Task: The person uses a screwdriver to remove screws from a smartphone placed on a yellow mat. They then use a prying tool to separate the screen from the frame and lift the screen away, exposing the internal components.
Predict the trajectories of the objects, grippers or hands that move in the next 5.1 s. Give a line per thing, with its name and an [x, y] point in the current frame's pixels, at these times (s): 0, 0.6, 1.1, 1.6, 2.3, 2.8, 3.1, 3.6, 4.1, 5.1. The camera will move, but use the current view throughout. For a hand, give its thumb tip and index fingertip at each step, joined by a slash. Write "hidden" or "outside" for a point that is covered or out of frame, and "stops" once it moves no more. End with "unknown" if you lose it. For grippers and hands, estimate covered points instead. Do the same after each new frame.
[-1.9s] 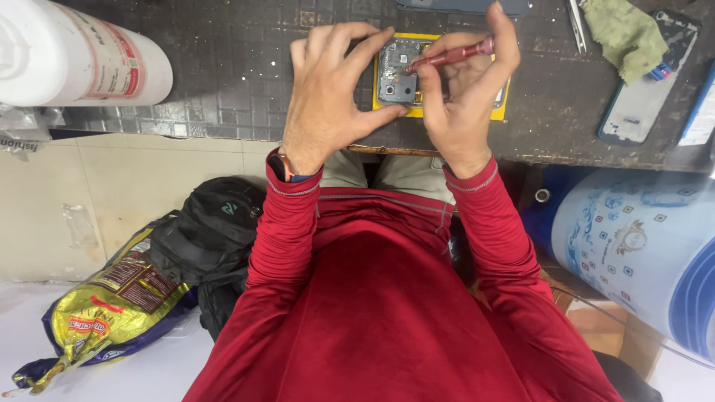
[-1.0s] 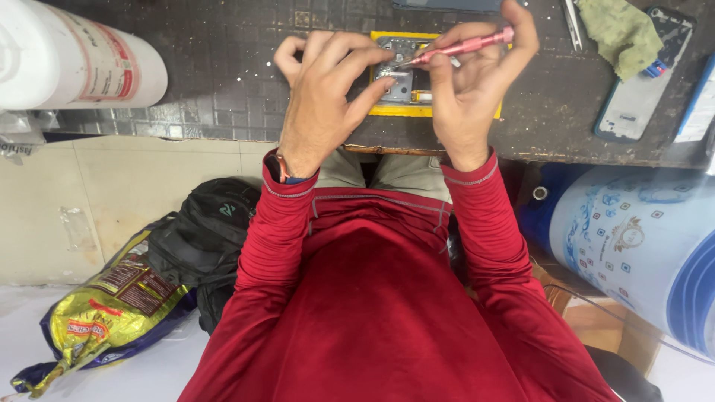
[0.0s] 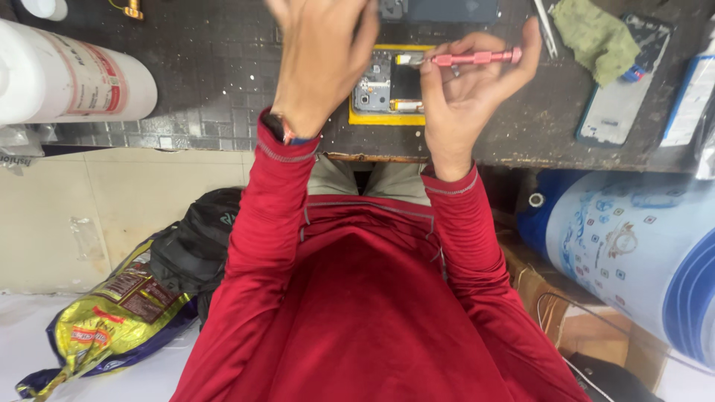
pink precision screwdriver: [469, 58] [421, 35] [418, 34] [412, 39] [375, 43] [369, 48] [390, 31] [458, 30] [421, 54] [372, 78]
left hand: [368, 15]/[371, 7] [385, 113]/[355, 52] [383, 111]/[357, 52] [383, 111]/[356, 51] [385, 111]/[357, 50] [385, 115]/[358, 51] [383, 116]/[357, 54] [381, 124]/[358, 52] [382, 124]/[362, 50] [379, 113]/[363, 50]
right hand: [428, 59]/[527, 30] [387, 51]/[450, 0] [384, 53]/[445, 2] [384, 56]/[432, 10] [380, 52]/[379, 37] [365, 19]/[375, 5] [403, 32]/[392, 24] [486, 20]/outside [397, 68]/[454, 12] [362, 88]/[373, 68]

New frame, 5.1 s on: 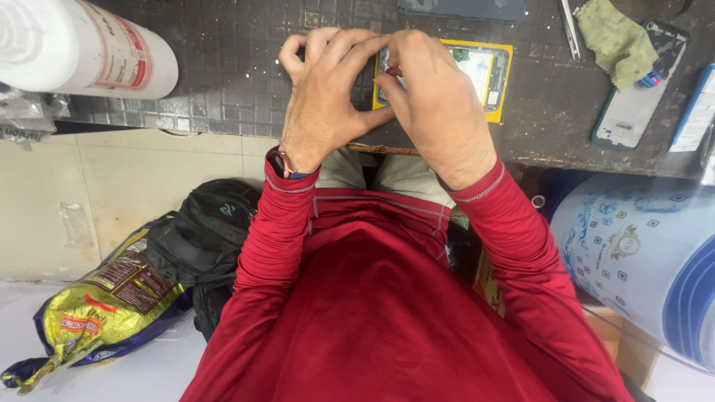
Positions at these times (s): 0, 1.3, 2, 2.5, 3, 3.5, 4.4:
pink precision screwdriver: [395, 70] [413, 70] [462, 63] [508, 83] [484, 95] [461, 103] [428, 102]
left hand: [395, 107]/[385, 42] [399, 119]/[385, 42] [380, 84]/[384, 70] [440, 12]/[437, 2] [433, 20]/outside [399, 109]/[401, 69] [405, 121]/[408, 83]
right hand: [383, 80]/[398, 60] [418, 76]/[422, 69] [473, 66]/[477, 55] [506, 85]/[571, 70] [455, 95]/[544, 72] [433, 105]/[508, 71] [429, 104]/[445, 101]

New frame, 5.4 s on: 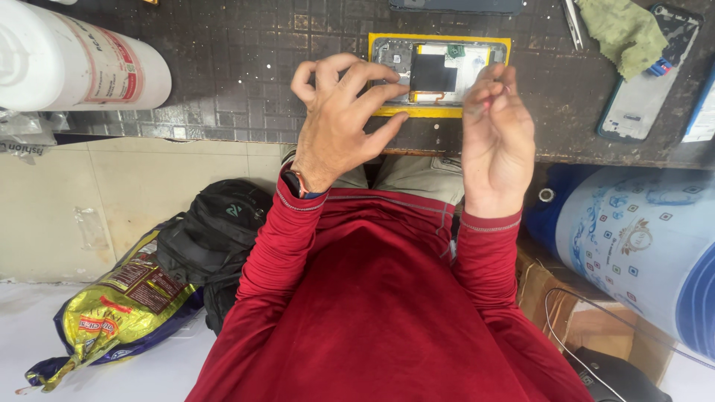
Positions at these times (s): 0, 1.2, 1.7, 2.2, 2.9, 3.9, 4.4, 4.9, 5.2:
pink precision screwdriver: [488, 98] [465, 83] [461, 87] [462, 84] hidden [421, 102] [469, 101] [568, 30] [560, 30]
right hand: [508, 100]/[515, 71] [447, 86]/[514, 55] [441, 89]/[507, 57] [441, 87]/[506, 56] [419, 105]/[421, 93] [439, 103]/[440, 94] [480, 100]/[504, 74] [553, 48]/[576, 17] [537, 50]/[556, 13]

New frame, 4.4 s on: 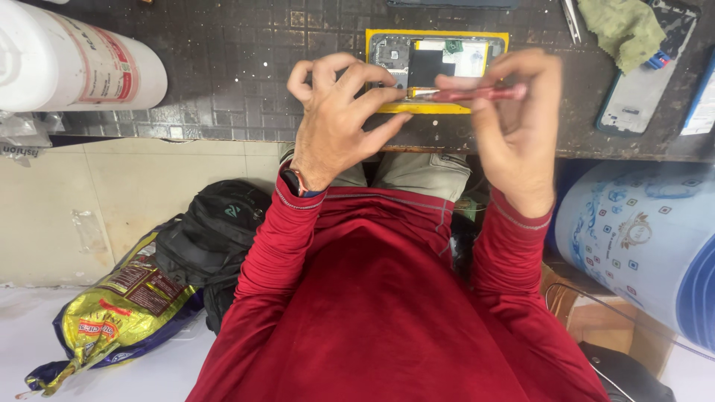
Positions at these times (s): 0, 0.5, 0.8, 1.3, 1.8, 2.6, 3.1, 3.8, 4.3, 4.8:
pink precision screwdriver: [469, 95] [563, 25] [556, 26] [564, 33] stops
light blue smartphone with open back: [436, 69] [436, 69] [436, 69] [437, 70] [451, 69] outside [449, 66] [445, 77] [446, 76] [424, 93]
left hand: [403, 115]/[398, 95] [398, 115]/[392, 95] [395, 113]/[393, 94] [382, 104]/[386, 78] [378, 100]/[371, 67] [377, 99]/[376, 80] [449, 133]/[403, 28] [453, 126]/[429, 42] [411, 110]/[421, 63] [400, 109]/[411, 62]
right hand: [478, 95]/[502, 69] [550, 43]/[573, 11] [534, 45]/[553, 7] [440, 119]/[457, 35] [462, 86]/[485, 47] [549, 21]/outside [463, 106]/[473, 78] [451, 116]/[472, 88] [460, 117]/[452, 84] [436, 133]/[440, 93]

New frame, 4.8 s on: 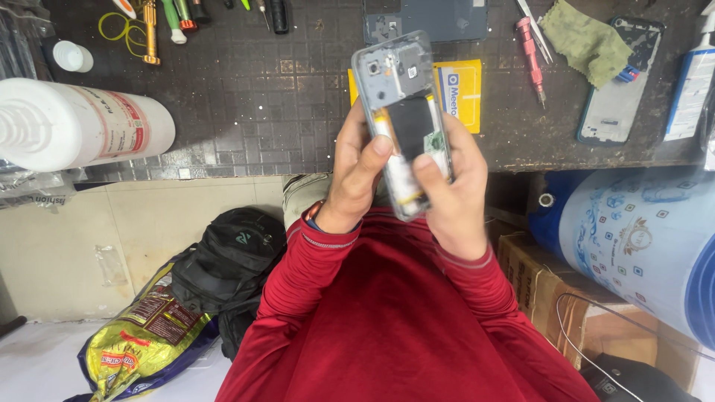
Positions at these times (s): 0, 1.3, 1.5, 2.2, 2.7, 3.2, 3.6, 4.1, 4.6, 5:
light blue smartphone with open back: [404, 123] [413, 172] [428, 150] [325, 169] [307, 181] [331, 173] [331, 174] [335, 171] [335, 169] [335, 164]
green cloth: [585, 41] [585, 41] [585, 41] [585, 41] [585, 41] [585, 41] [599, 38] outside [626, 13] [638, 44]
blue-handled prying blade: [628, 74] [628, 74] [628, 74] [628, 74] [628, 74] [642, 66] [650, 61] [651, 35] [652, 6] [557, 20]
left hand: [386, 138]/[394, 93] [396, 128]/[437, 177] [338, 98]/[396, 120] [333, 182]/[323, 146] [309, 186]/[306, 166] [339, 181]/[337, 158] [341, 178]/[338, 159] [344, 173]/[339, 155] [344, 170]/[339, 153] [342, 163]/[340, 149]
right hand: [421, 157]/[425, 118] [449, 150]/[466, 124] [472, 149]/[482, 132] [367, 229]/[381, 196] [411, 196]/[418, 187] [605, 79]/[623, 51] [633, 63]/[652, 44] outside [626, 33]/outside [536, 13]/[562, 2]

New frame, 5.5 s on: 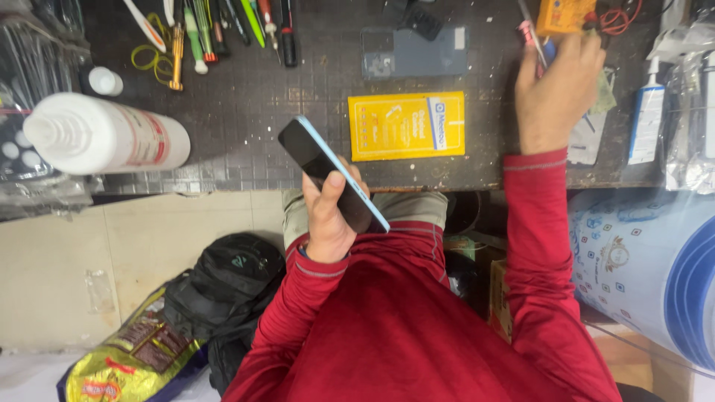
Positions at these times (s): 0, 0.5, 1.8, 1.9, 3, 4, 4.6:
light blue smartphone with open back: [334, 175] [332, 181] [355, 114] [358, 116] [369, 134] stops
blue-handled prying blade: [547, 51] [545, 154] [521, 147] [524, 149] [484, 208] [494, 216] [485, 224]
left hand: [337, 176]/[336, 164] [334, 179]/[334, 167] [349, 122]/[359, 96] [353, 124]/[361, 95] [377, 144]/[369, 125] [388, 148]/[375, 121] [390, 145]/[382, 130]
right hand: [534, 52]/[555, 38] [536, 145]/[548, 124] [508, 123]/[515, 118] [515, 124]/[516, 118] [428, 179]/[444, 173] [429, 181]/[444, 177] [426, 179]/[438, 177]

